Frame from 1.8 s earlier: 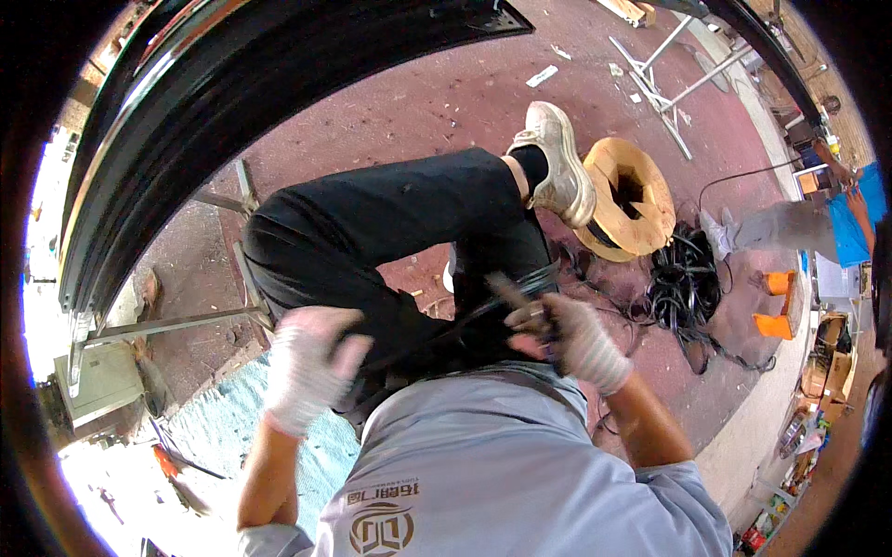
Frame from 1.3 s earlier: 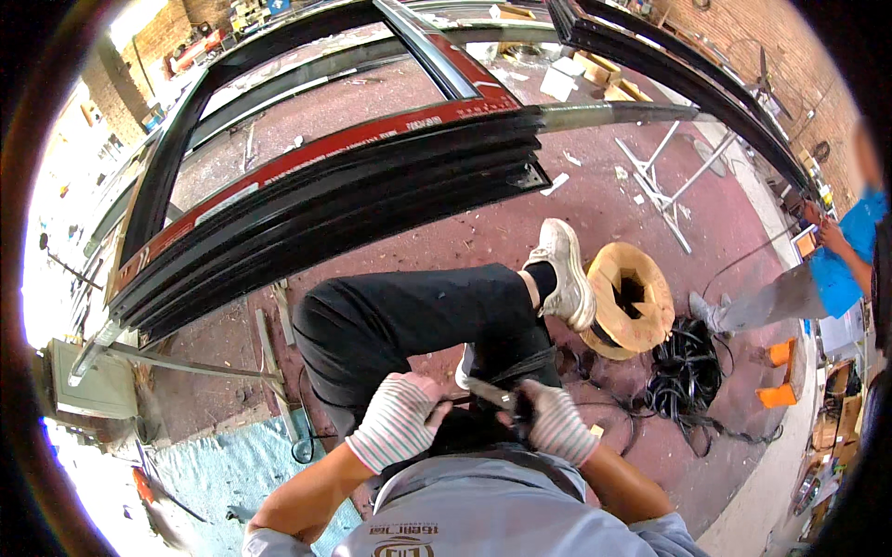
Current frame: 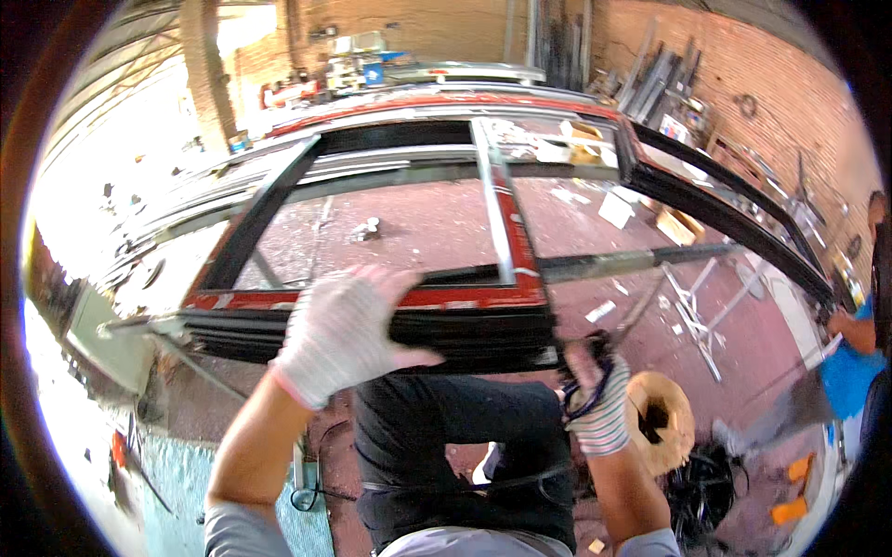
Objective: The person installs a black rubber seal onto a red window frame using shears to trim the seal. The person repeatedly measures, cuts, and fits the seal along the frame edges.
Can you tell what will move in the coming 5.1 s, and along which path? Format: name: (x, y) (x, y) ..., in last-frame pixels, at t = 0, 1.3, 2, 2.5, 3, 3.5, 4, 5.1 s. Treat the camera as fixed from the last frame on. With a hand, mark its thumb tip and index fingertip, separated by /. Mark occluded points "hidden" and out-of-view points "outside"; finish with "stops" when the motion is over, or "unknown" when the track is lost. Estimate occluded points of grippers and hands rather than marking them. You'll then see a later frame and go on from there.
red and black window frame: (404, 297) (372, 314) (372, 312) (386, 316) (386, 318) (383, 315) (372, 314) (373, 314)
metal shears: (608, 351) (612, 385) (605, 410) (566, 430) (556, 436) (556, 443) (555, 443) (551, 449)
left hand: (433, 359)/(408, 276) (499, 361)/(532, 339) (499, 376)/(503, 355) (493, 385)/(500, 365) (497, 393)/(507, 377) (498, 389)/(493, 385) (497, 390)/(492, 383) (497, 394)/(486, 390)
right hand: (570, 346)/(574, 353) (603, 421)/(565, 412) (561, 439)/(559, 427) (541, 467)/(532, 446) (529, 479)/(532, 457) (538, 488)/(544, 470) (544, 483)/(540, 475) (544, 467)/(528, 479)

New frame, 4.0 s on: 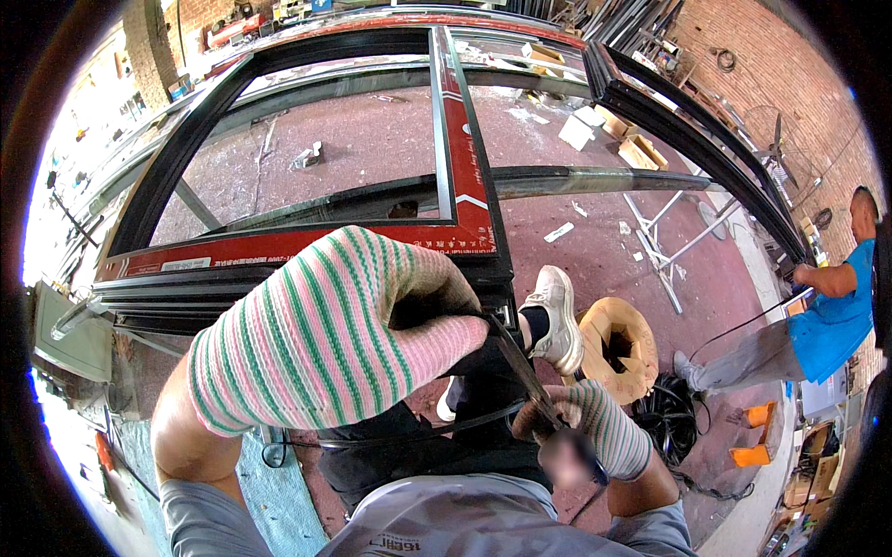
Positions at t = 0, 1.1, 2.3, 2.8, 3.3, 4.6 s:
metal shears: (538, 393) (533, 399) (529, 401) (527, 404) (525, 406) (520, 406)
left hand: (472, 343)/(463, 330) (472, 348)/(456, 339) stops
right hand: (529, 443)/(521, 430) (526, 423)/(507, 434) (517, 426)/(505, 436) (519, 424)/(503, 438) (511, 435)/(494, 447) (509, 430)/(489, 441)

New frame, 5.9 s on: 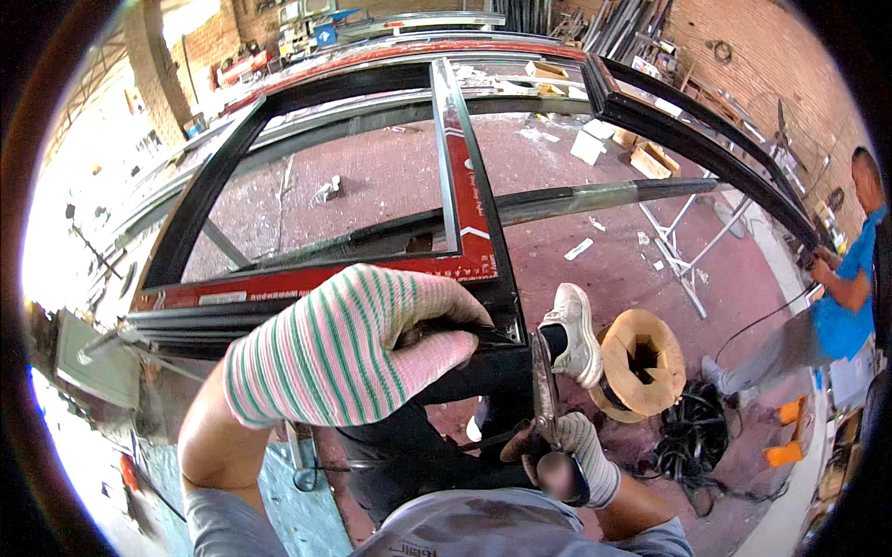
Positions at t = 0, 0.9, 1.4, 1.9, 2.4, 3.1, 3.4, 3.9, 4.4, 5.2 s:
red and black window frame: (334, 272) (359, 239) (353, 238) (348, 245) (339, 252) (243, 278) (234, 284) (289, 276) (315, 277) (307, 284)
metal shears: (546, 418) (559, 397) (560, 391) (572, 386) (574, 394) (602, 384) (607, 372) (600, 386) (593, 397) (594, 394)
left hand: (465, 348)/(481, 333) (464, 318)/(453, 291) (445, 309)/(445, 244) (469, 302)/(480, 224) (447, 306)/(447, 227) (421, 303)/(380, 267) (395, 298)/(364, 268) (360, 302)/(335, 267) (334, 312)/(327, 266) (295, 310)/(299, 264)
right hand: (510, 471)/(502, 452) (533, 443)/(521, 434) (536, 432)/(525, 431) (556, 431)/(533, 422) (553, 426)/(536, 432) (595, 420)/(555, 406) (605, 397)/(558, 408) (580, 427)/(558, 413) (607, 428)/(547, 432) (600, 429)/(553, 429)

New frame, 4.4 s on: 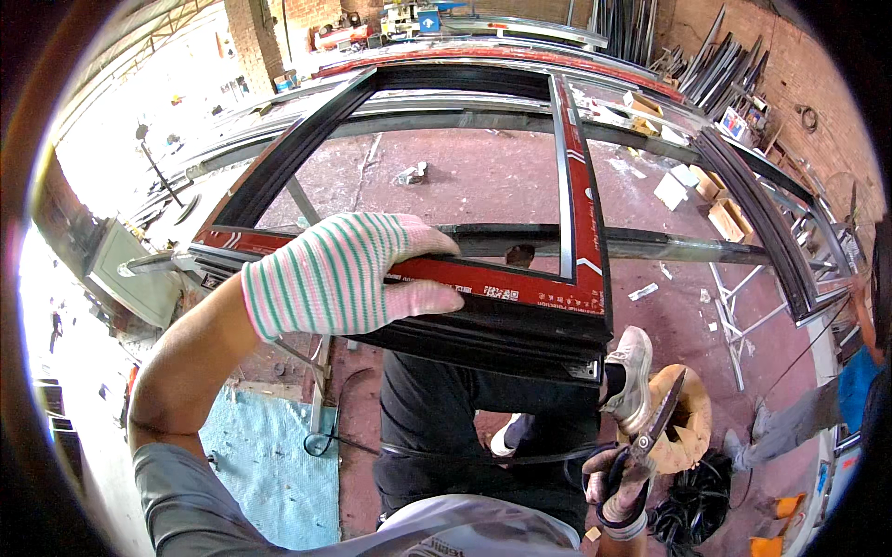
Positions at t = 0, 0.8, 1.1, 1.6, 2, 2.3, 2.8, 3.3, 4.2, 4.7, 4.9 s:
red and black window frame: (432, 265) (420, 266) (428, 265) (418, 275) (433, 254) (465, 223) (507, 176) (526, 168) (477, 214) (509, 202) (517, 202)
metal shears: (643, 443) (643, 440) (645, 440) (642, 434) (636, 437) (648, 437) (662, 444) (649, 413) (655, 380) (652, 408) (651, 412)
left hand: (446, 305)/(444, 256) (400, 291)/(413, 246) (418, 294)/(424, 249) (344, 286)/(361, 238) (543, 314)/(529, 264) (611, 330)/(572, 256) (347, 166)/(368, 224) (477, 212)/(427, 172) (378, 245)/(383, 191) (666, 264)/(670, 241) (667, 265)/(669, 245)
right hand: (649, 474)/(588, 466) (641, 474)/(594, 464) (645, 467)/(594, 466) (634, 453)/(593, 464) (626, 456)/(589, 461) (636, 450)/(603, 461) (646, 453)/(617, 460) (633, 412)/(614, 422) (635, 377)/(634, 368) (626, 407)/(611, 419) (630, 407)/(613, 421)

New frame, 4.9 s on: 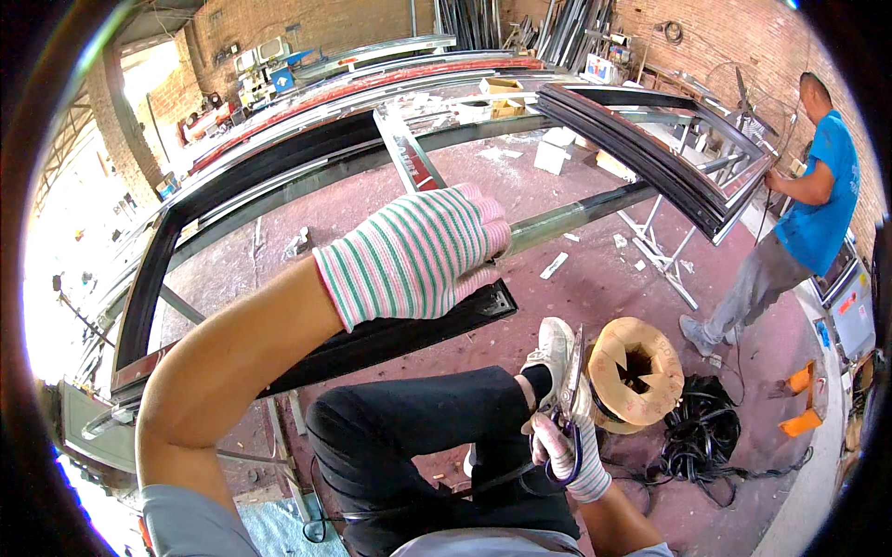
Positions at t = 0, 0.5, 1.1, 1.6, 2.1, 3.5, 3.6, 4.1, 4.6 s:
red and black window frame: (314, 278) (320, 282) (326, 297) (326, 297) (325, 286) (319, 303) (329, 300) (279, 314) (346, 261)
metal shears: (564, 411) (577, 408) (594, 412) (590, 410) (554, 423) (573, 417) (575, 417) (527, 457) (481, 471)
long black rubber seal strip: (467, 490) (467, 490) (467, 490) (467, 490) (467, 490) (467, 490) (467, 490) (467, 490) (484, 481)
left hand: (486, 276)/(480, 252) (484, 266)/(480, 245) (491, 202)/(471, 180) (354, 251)/(347, 243) (378, 300)/(349, 275) (240, 388)/(197, 353) (264, 386)/(213, 353) (331, 371)/(289, 329) (441, 520)/(435, 498)
right hand: (535, 417)/(527, 433) (545, 418)/(538, 433) (565, 418)/(555, 433) (564, 418)/(552, 436) (603, 424)/(497, 467) (585, 420)/(522, 440) (573, 435)/(520, 449) (498, 486)/(500, 479) (462, 503)/(463, 493)

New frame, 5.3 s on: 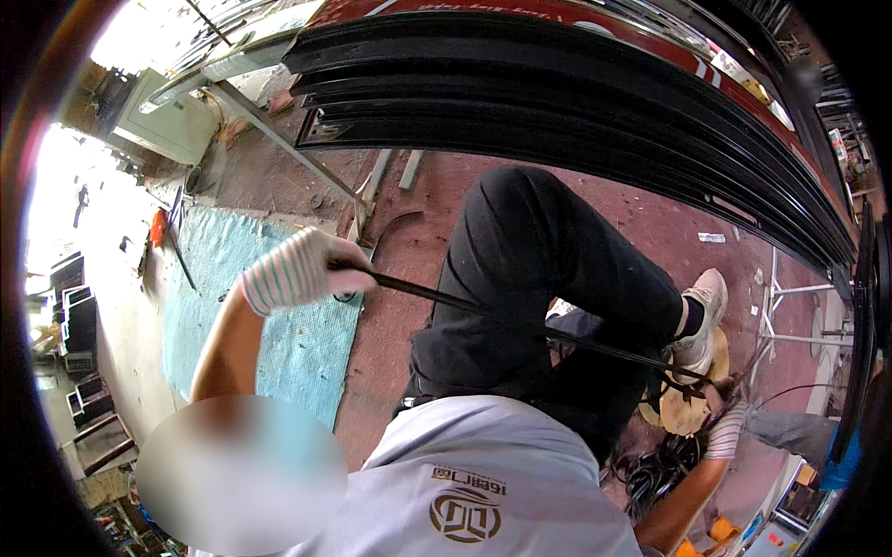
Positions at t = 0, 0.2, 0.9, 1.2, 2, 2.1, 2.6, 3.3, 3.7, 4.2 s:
metal shears: (734, 390) (744, 398) (626, 387) (720, 413) (701, 390) (689, 337) (657, 330) (665, 372) (644, 383) (620, 388)
long black rubber seal strip: (537, 330) (524, 323) (534, 383) (556, 350) (543, 334) (541, 331) (528, 367) (508, 345) (527, 331) (559, 342)
left hand: (370, 287)/(367, 278) (301, 255)/(297, 249) (574, 396)/(571, 382) (441, 297)/(432, 289) (437, 311)/(432, 293) (480, 324)/(477, 307) (550, 372)/(548, 356) (460, 287)/(466, 278) (547, 261)/(557, 248) (592, 313)/(593, 319)
right hand: (710, 390)/(723, 378) (734, 395)/(738, 386) (594, 416)/(603, 386) (693, 409)/(699, 406) (684, 376)/(684, 372) (660, 343)/(658, 343) (614, 351)/(616, 351) (615, 397)/(629, 389) (602, 406)/(613, 396) (604, 407)/(606, 409)

